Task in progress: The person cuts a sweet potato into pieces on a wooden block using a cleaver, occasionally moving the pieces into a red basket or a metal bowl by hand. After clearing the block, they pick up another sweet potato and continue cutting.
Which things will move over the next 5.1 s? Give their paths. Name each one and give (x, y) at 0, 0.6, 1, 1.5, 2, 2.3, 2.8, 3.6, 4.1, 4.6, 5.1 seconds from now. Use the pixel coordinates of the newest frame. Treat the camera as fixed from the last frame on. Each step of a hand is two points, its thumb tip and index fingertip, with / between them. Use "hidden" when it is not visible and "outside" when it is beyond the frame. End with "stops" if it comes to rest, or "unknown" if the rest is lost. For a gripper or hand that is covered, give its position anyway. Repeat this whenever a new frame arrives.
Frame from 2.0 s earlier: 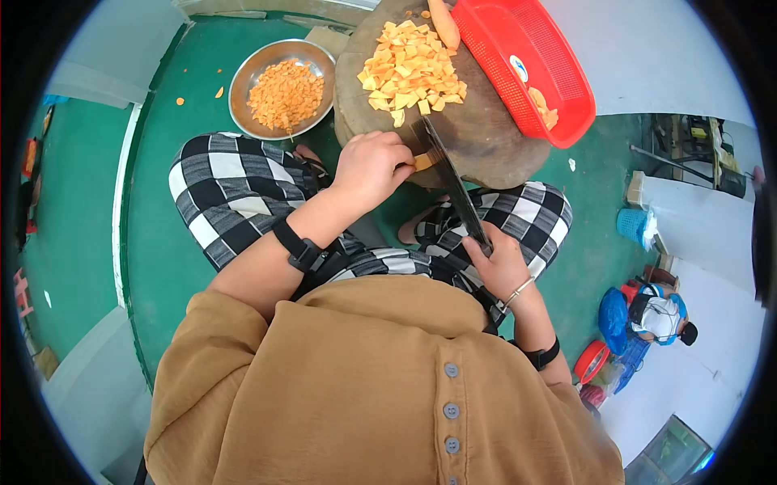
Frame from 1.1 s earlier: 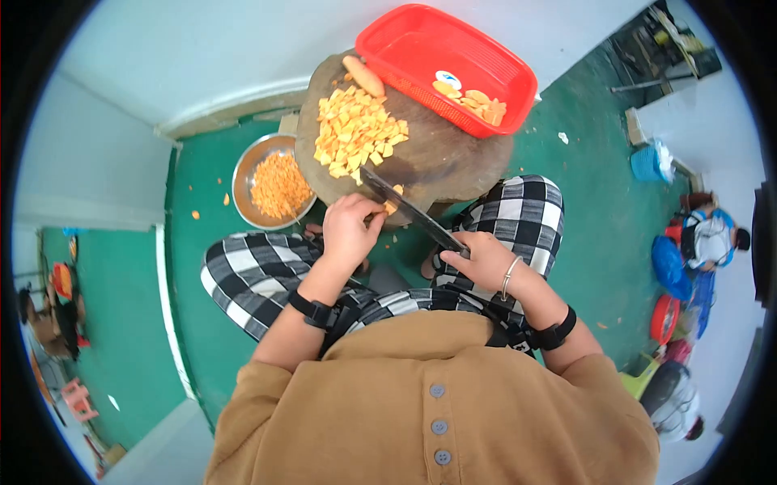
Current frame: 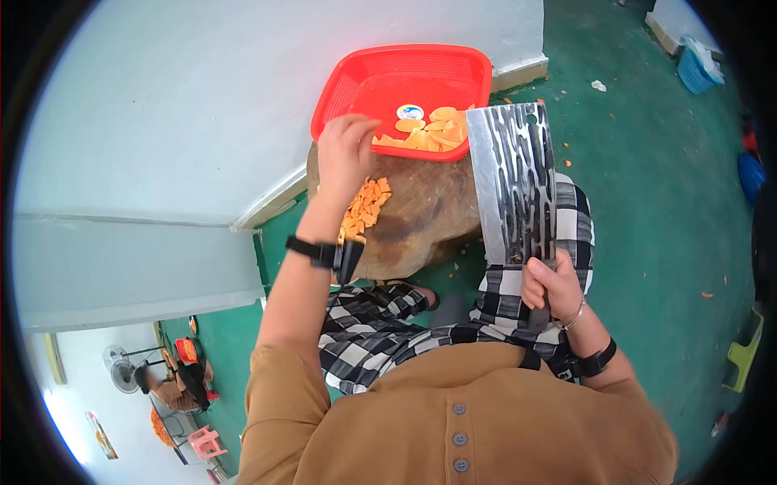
steel cleaver: (515, 194) (515, 189) (496, 201) (440, 234) (420, 261) (424, 265) (423, 261) (410, 257) (411, 263) (405, 270) (400, 265)
sweet potato slice: hidden (407, 106) (394, 247) (395, 254) (391, 256) (394, 261) (389, 252) (391, 259) (395, 253) stops
left hand: (368, 135)/(372, 116) (397, 122)/(392, 113) (388, 255)/(385, 249) (401, 270)/(393, 261) (395, 270)/(390, 259) (394, 271)/(392, 260) stops
right hand: (530, 261)/(536, 276) (537, 255)/(543, 281) (518, 258)/(528, 281) (471, 281)/(485, 287) (453, 304)/(456, 276) (456, 308)/(457, 281) (455, 300)/(456, 276) (444, 300)/(452, 279) (447, 301)/(452, 279) (437, 305)/(441, 283) (435, 294)/(437, 273)

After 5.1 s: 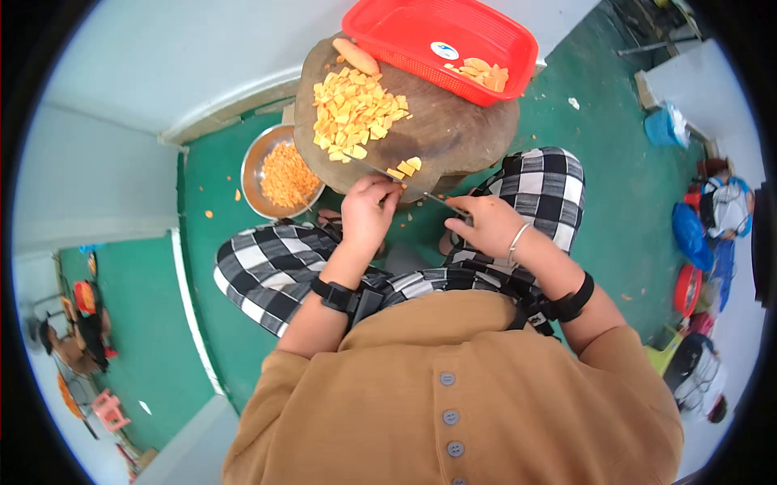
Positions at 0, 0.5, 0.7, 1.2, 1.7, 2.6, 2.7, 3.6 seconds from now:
steel cleaver: (410, 187) (474, 135) (481, 134) (474, 145) (476, 149) (476, 148) (473, 149) (457, 153)
sweet potato slice: hidden hidden hidden (421, 44) (379, 55) (378, 141) (391, 165) (392, 181)
left hand: (396, 193)/(395, 188) (425, 177)/(432, 161) (409, 156)/(418, 143) (392, 40)/(395, 28) (373, 56)/(374, 48) (385, 131)/(383, 123) (384, 171)/(381, 166) (189, 218)/(184, 170)
right hand: (450, 223)/(450, 203) (504, 193)/(499, 205) (510, 197)/(505, 207) (506, 201)/(496, 206) (506, 203)/(492, 203) (496, 193)/(489, 197) (493, 195)/(486, 197) (482, 189)/(486, 194)

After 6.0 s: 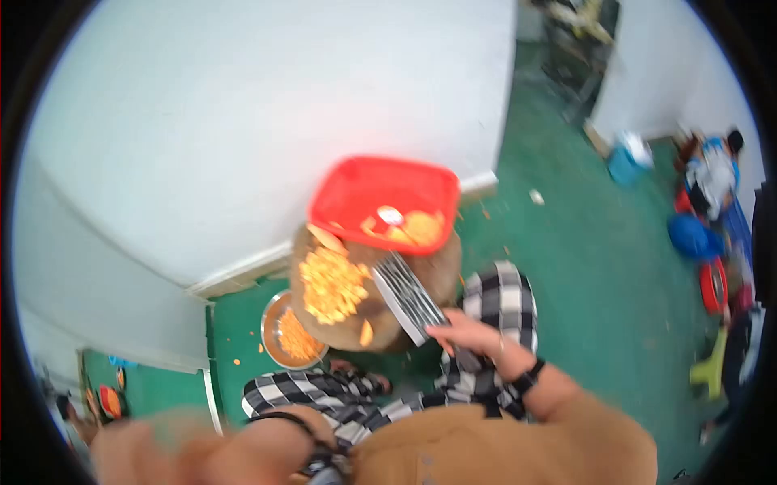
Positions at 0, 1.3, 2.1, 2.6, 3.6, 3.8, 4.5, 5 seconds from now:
steel cleaver: (410, 301) (405, 303) (368, 333) (361, 328) (408, 286) stops
sweet potato slice: (369, 225) (369, 225) (369, 225) (369, 225) (369, 225) (369, 225) (367, 215) (365, 209)
left hand: outside (360, 342)/(354, 339) (362, 344)/(359, 342) (364, 346)/(360, 343) (367, 337)/(364, 325) (364, 333)/(363, 325) (368, 224)/(363, 218) (362, 217)/(361, 210)
right hand: (427, 330)/(433, 334) (427, 329)/(432, 337) (402, 352)/(399, 340) (399, 342)/(399, 336) (437, 313)/(446, 323) (438, 315)/(447, 323) (434, 316)/(442, 323) (434, 316)/(440, 323)

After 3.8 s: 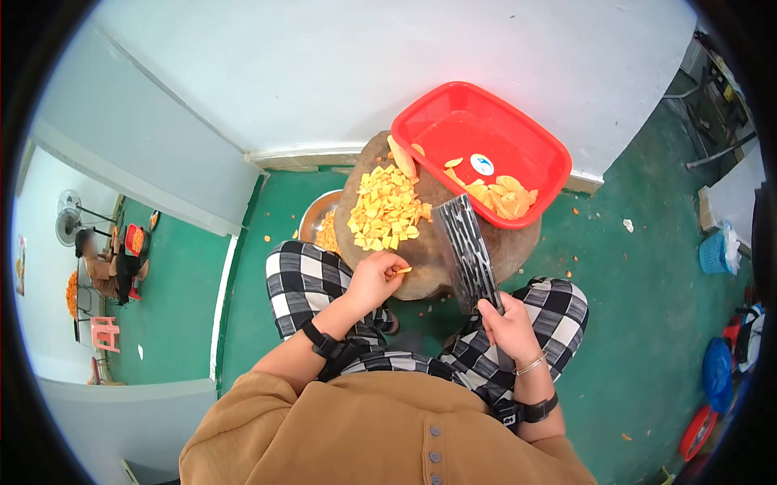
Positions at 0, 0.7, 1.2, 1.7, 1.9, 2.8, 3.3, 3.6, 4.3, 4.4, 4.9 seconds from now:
steel cleaver: (467, 257) (467, 256) (465, 257) (467, 257) (456, 261) (421, 283) (419, 273) (451, 259) (471, 263) stops
sweet potato slice: (453, 162) (458, 153) (462, 147) (402, 270) (399, 269) (402, 271) (400, 268) (403, 259) (389, 181) hidden hidden
left hand: (399, 275)/(403, 267) (457, 163)/(455, 155) (455, 154)/(457, 146) (401, 274)/(399, 267) (398, 280)/(395, 271) (398, 281)/(402, 276) (398, 278)/(398, 275) (401, 270)/(399, 259) (400, 183)/(398, 175) (422, 167)/(422, 158) (446, 179)/(449, 170)
right hand: (480, 302)/(483, 314) (476, 300)/(479, 310) (475, 299)/(477, 308) (474, 298)/(480, 309) (463, 309)/(467, 309) (447, 325)/(454, 316) (446, 310)/(454, 306) (469, 305)/(477, 318) (480, 304)/(486, 317) stops

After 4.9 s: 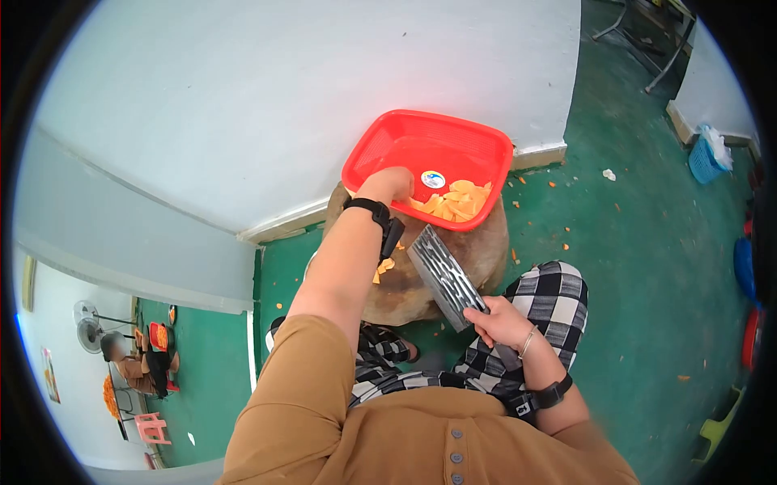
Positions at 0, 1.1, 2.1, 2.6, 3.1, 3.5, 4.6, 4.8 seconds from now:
steel cleaver: (446, 279) (446, 281) (408, 313) (409, 312) (438, 278) (445, 277) stops
sweet potato slice: (373, 190) (373, 190) (373, 190) (373, 190) (373, 190) (373, 190) (389, 171) (391, 169)
left hand: (404, 207)/(405, 197) (391, 294)/(384, 290) (387, 311)/(386, 305) (388, 307)/(386, 302) (390, 304)/(387, 298) (404, 289)/(401, 284) (372, 195)/(370, 178) (387, 170)/(383, 160)
right hand: (465, 313)/(474, 324) (464, 309)/(471, 315) (439, 348)/(440, 334) (442, 345)/(447, 336) (459, 322)/(468, 322) (464, 314)/(474, 324) stops

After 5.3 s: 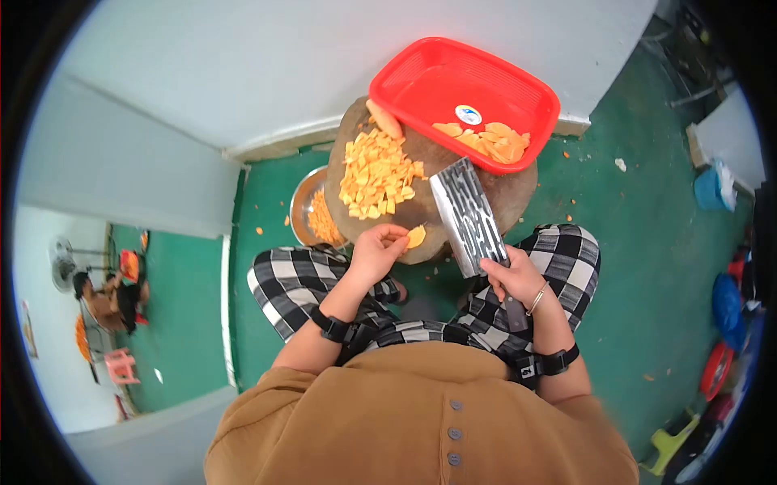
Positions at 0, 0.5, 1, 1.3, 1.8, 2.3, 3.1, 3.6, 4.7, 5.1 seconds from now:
steel cleaver: (469, 219) (452, 237) (436, 257) (436, 262) (433, 248) (433, 262) (413, 250) (471, 248) (467, 240) (464, 232)
left hand: (407, 238)/(405, 233) (404, 249)/(404, 241) (404, 252)/(406, 247) (404, 253)/(407, 249) (403, 253)/(407, 250) (405, 252)/(410, 248) (403, 245)/(400, 241) (413, 242)/(410, 218) (410, 233)/(411, 219) (413, 234)/(415, 226)
right hand: (482, 262)/(488, 266) (467, 287)/(475, 276) (460, 308)/(466, 286) (460, 313)/(465, 289) (462, 297)/(466, 281) (461, 311)/(466, 293) (459, 296)/(462, 291) (485, 300)/(491, 305) (464, 269)/(461, 274) (461, 267)/(460, 269)

